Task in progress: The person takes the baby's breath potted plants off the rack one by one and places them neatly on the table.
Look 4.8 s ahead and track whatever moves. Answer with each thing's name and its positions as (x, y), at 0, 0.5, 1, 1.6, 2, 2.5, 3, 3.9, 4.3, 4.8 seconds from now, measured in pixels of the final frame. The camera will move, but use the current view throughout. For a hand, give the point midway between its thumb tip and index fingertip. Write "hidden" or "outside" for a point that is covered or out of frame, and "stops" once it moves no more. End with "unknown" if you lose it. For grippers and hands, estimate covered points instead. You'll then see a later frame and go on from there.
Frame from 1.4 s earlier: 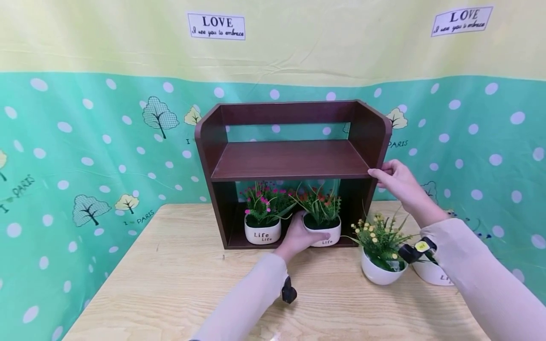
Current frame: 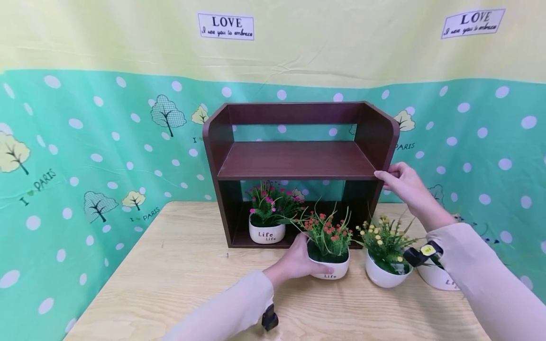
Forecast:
left hand: (321, 251) (321, 256) (319, 257) (315, 254) (303, 249) (285, 246) (263, 236) (258, 220) (264, 219) (267, 220)

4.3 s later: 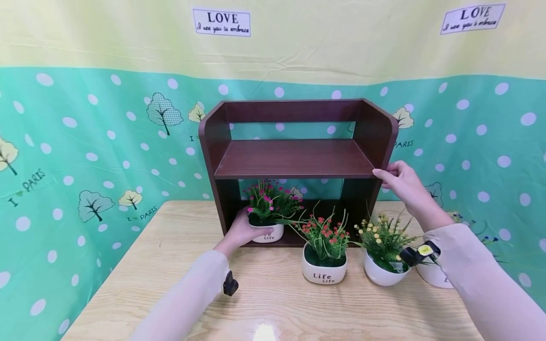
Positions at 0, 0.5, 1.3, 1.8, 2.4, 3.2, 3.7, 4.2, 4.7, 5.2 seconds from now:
pink-flowered plant in white pot: (266, 216) (266, 216) (264, 218) (262, 223) (261, 232) (258, 244) (257, 250) stops
left hand: (262, 218) (265, 219) (262, 220) (260, 225) (259, 235) (253, 245) (252, 251) (249, 253) (249, 254) (245, 252)

